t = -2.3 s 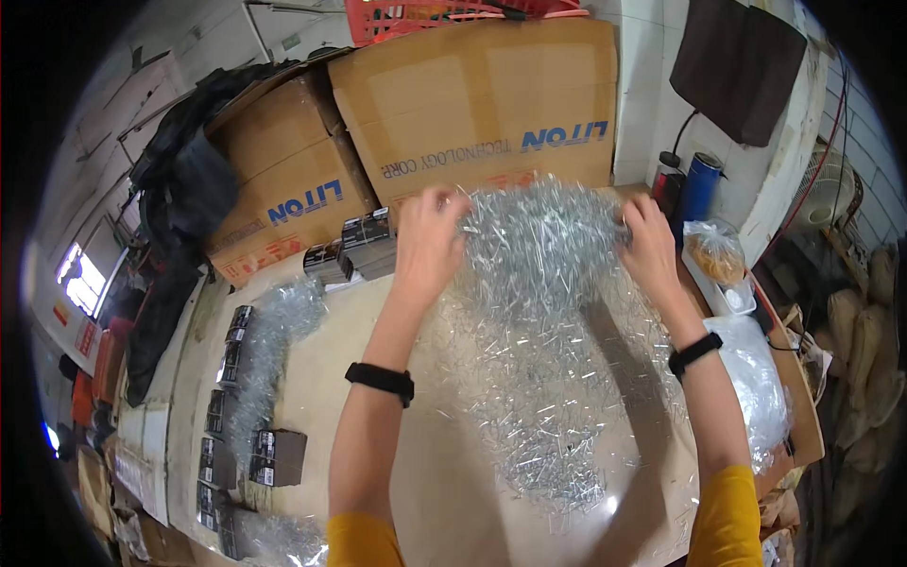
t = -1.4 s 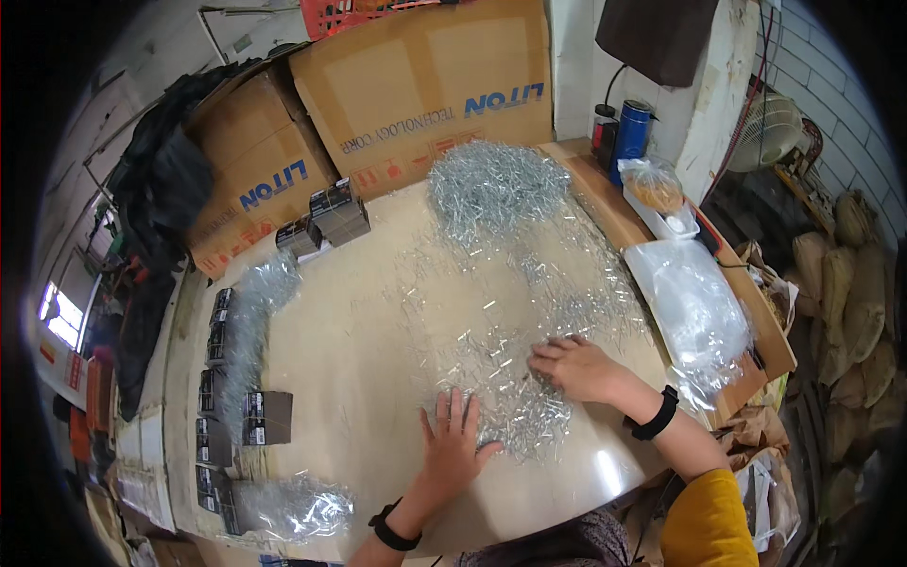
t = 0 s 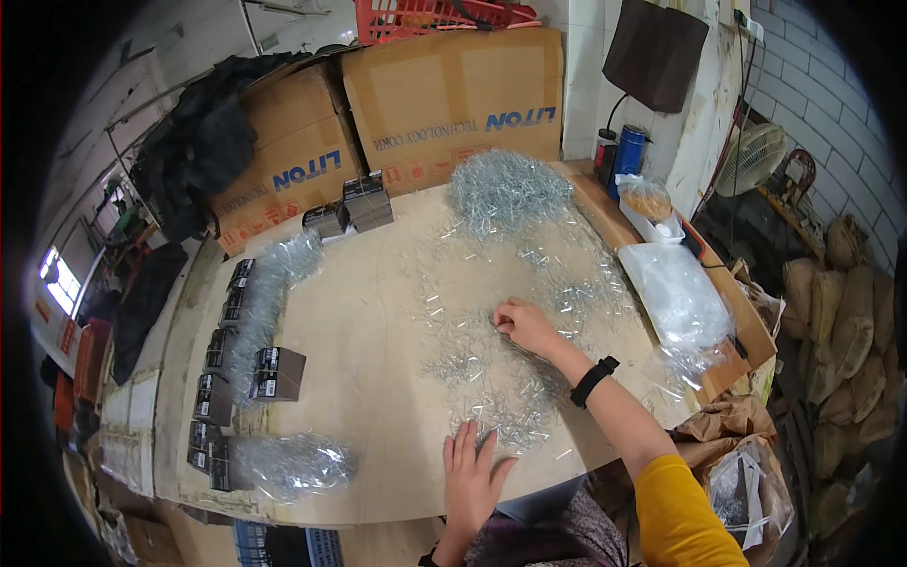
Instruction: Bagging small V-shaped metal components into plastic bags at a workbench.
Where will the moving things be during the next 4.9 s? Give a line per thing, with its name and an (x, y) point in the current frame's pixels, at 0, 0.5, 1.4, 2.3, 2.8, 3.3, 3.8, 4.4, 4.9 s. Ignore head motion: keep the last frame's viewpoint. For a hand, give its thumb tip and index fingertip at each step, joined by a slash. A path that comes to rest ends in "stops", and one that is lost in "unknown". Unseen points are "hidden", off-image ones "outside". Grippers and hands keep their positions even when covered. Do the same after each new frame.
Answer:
left hand: (510, 462)/(493, 436) (512, 461)/(494, 436) (508, 459)/(495, 437) (505, 458)/(494, 437) (506, 458)/(494, 437) (500, 457)/(488, 436) (490, 455)/(475, 431) stops
right hand: (503, 324)/(503, 323) (541, 331)/(542, 332) (549, 325)/(542, 317) (530, 351)/(527, 348) (530, 351)/(527, 348) (605, 344)/(607, 343) (792, 383)/(794, 383) (756, 360)/(761, 349) (670, 383)/(673, 375)

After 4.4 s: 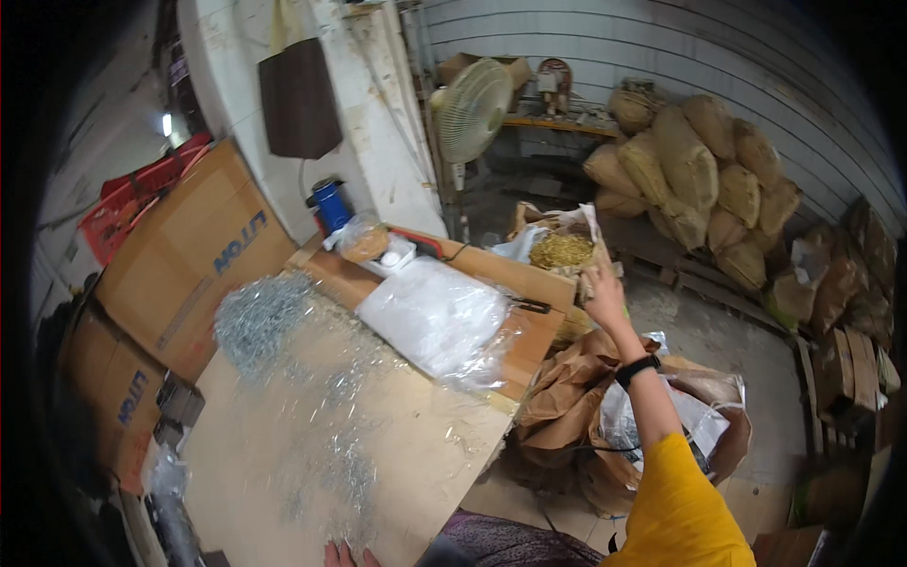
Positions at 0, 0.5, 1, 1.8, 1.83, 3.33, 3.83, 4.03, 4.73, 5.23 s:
small clear plastic bag: hidden (480, 392) (440, 396) hidden hidden hidden hidden hidden outside outside
left hand: (366, 554)/(342, 542) (375, 551)/(351, 542) (369, 549)/(335, 541) (368, 542)/(367, 544) (375, 540)/(373, 542) (388, 557)/(383, 559) (395, 548)/(389, 548) (392, 554)/(389, 555) outside outside
right hand: (587, 289)/(584, 276) (489, 392)/(484, 384) (462, 402)/(453, 397) (383, 495)/(367, 476) (385, 493)/(369, 475) (405, 515)/(384, 514) (381, 492)/(364, 474) (394, 490)/(377, 475) outside (535, 565)/(531, 565)

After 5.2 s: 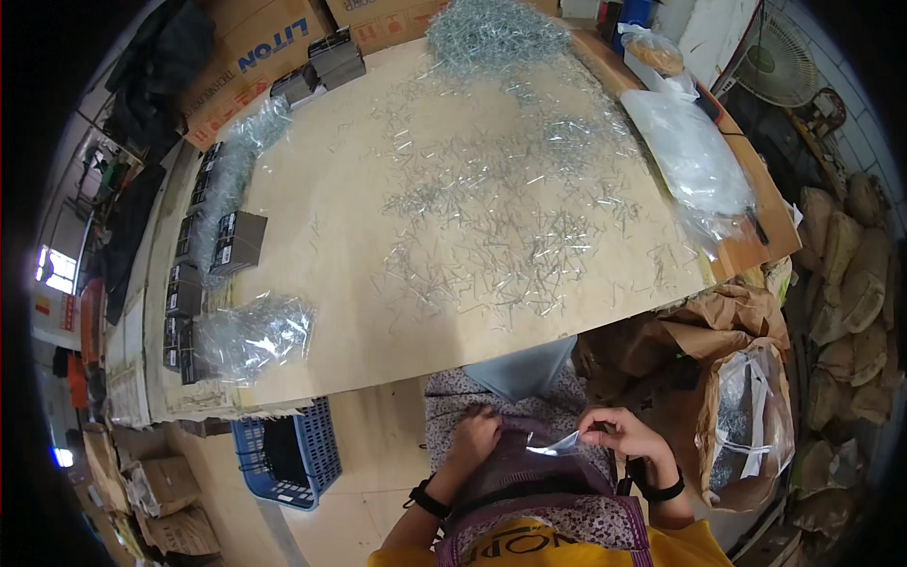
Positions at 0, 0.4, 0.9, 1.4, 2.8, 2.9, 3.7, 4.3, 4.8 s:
small clear plastic bag: (554, 444) (583, 442) (540, 431) (532, 421) (520, 415) (520, 415) (512, 422) (520, 422) (511, 425)
left hand: (500, 430)/(498, 420) (462, 381)/(443, 349) (530, 433)/(532, 417) (521, 424)/(512, 416) (528, 414)/(524, 407) (527, 414)/(523, 407) (530, 423)/(526, 414) stops
right hand: (583, 441)/(580, 437) (577, 437)/(566, 429) (556, 423)/(553, 427) (549, 414)/(556, 408) (525, 303)/(515, 284) (530, 303)/(517, 287) (492, 392)/(492, 337) (521, 362)/(522, 321) (511, 393)/(502, 371)

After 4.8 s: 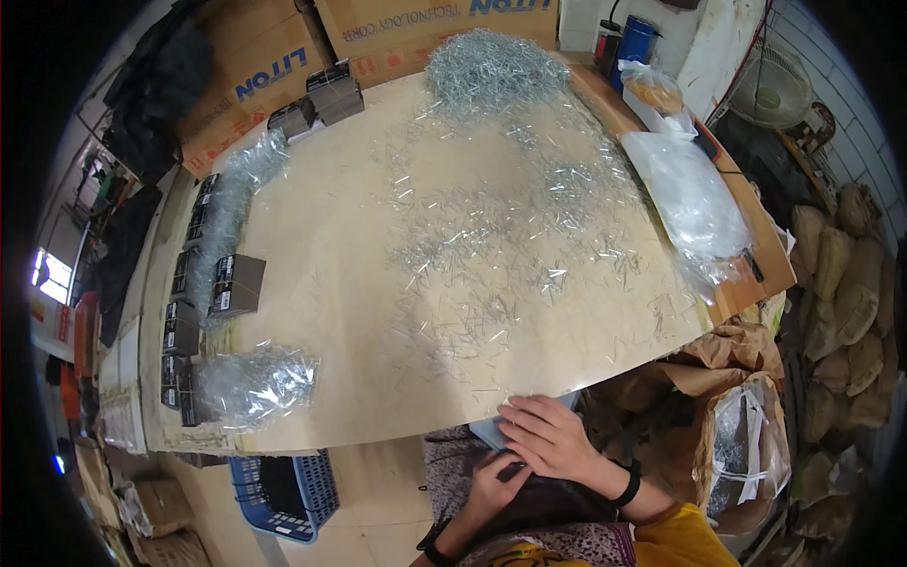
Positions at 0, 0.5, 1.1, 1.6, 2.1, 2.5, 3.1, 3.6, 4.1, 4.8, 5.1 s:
small clear plastic bag: (513, 469) (534, 461) (540, 476) (467, 407) (472, 385) (466, 384) (246, 285) stops
left hand: (529, 468)/(525, 459) (531, 468)/(531, 462) (537, 484)/(536, 479) (484, 425)/(478, 389) (450, 380)/(460, 367) (466, 394)/(459, 371) (244, 286)/(243, 278) (236, 296)/(229, 288) (245, 288)/(242, 288) (400, 427)/(385, 398) (432, 429)/(426, 414)
right hand: (514, 444)/(505, 424) (548, 472)/(542, 453) (552, 478)/(542, 473) (505, 405)/(490, 368) (479, 369)/(478, 359) (473, 368)/(475, 361) (703, 260)/(700, 251) (697, 250)/(714, 243) (702, 249)/(713, 233) (702, 263)/(703, 250) (694, 290)/(701, 281)

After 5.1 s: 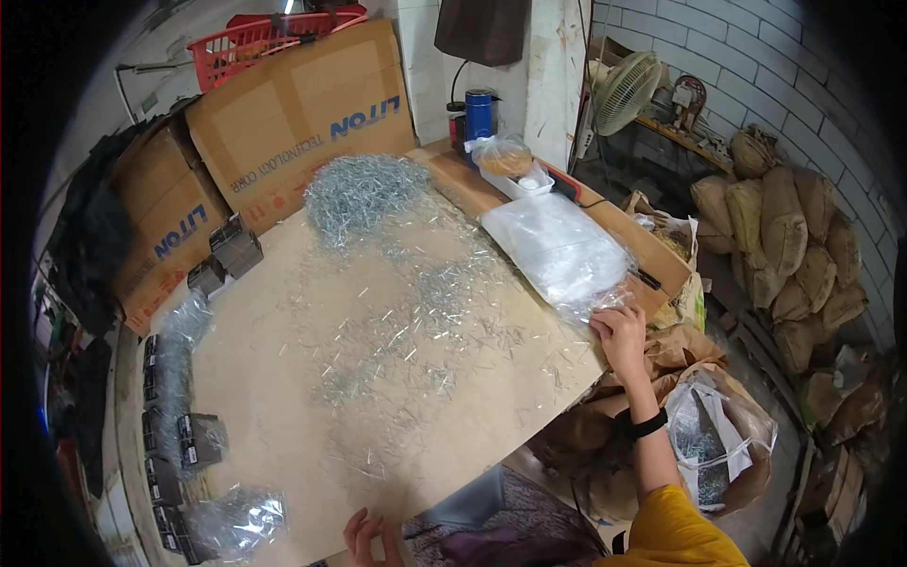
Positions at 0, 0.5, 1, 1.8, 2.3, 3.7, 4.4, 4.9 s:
small clear plastic bag: (607, 306) (586, 314) (558, 383) (491, 514) (509, 542) (494, 544) (491, 531) (486, 536)
left hand: (389, 529)/(379, 517) (405, 525)/(400, 514) (404, 519)/(399, 509) (486, 522)/(467, 504) (494, 543)/(488, 538) (488, 543)/(485, 535) (495, 532)/(488, 524) (495, 534)/(488, 527)
right hand: (592, 328)/(596, 317) (575, 329)/(580, 318) (593, 286)/(596, 270) (509, 508)/(503, 504) (503, 531)/(498, 529) (511, 480)/(525, 471) (455, 438)/(434, 422) (480, 450)/(436, 449)

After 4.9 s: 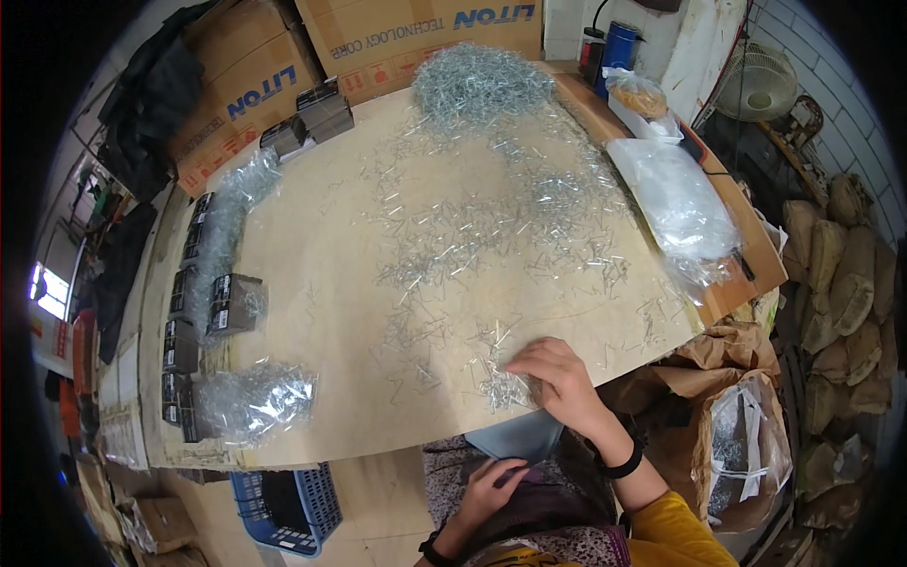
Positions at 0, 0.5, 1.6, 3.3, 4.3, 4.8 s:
small clear plastic bag: (516, 472) (516, 472) (515, 479) (535, 485) (251, 303) (256, 297)
left hand: (524, 473)/(521, 463) (525, 472)/(523, 463) (527, 481)/(524, 473) (522, 489)/(520, 476) (256, 309)/(238, 296) (354, 417)/(341, 390)
right hand: (552, 379)/(509, 365) (542, 388)/(518, 373) (545, 426)/(517, 405) (548, 480)/(543, 474) (701, 251)/(704, 228) (712, 274)/(714, 261)

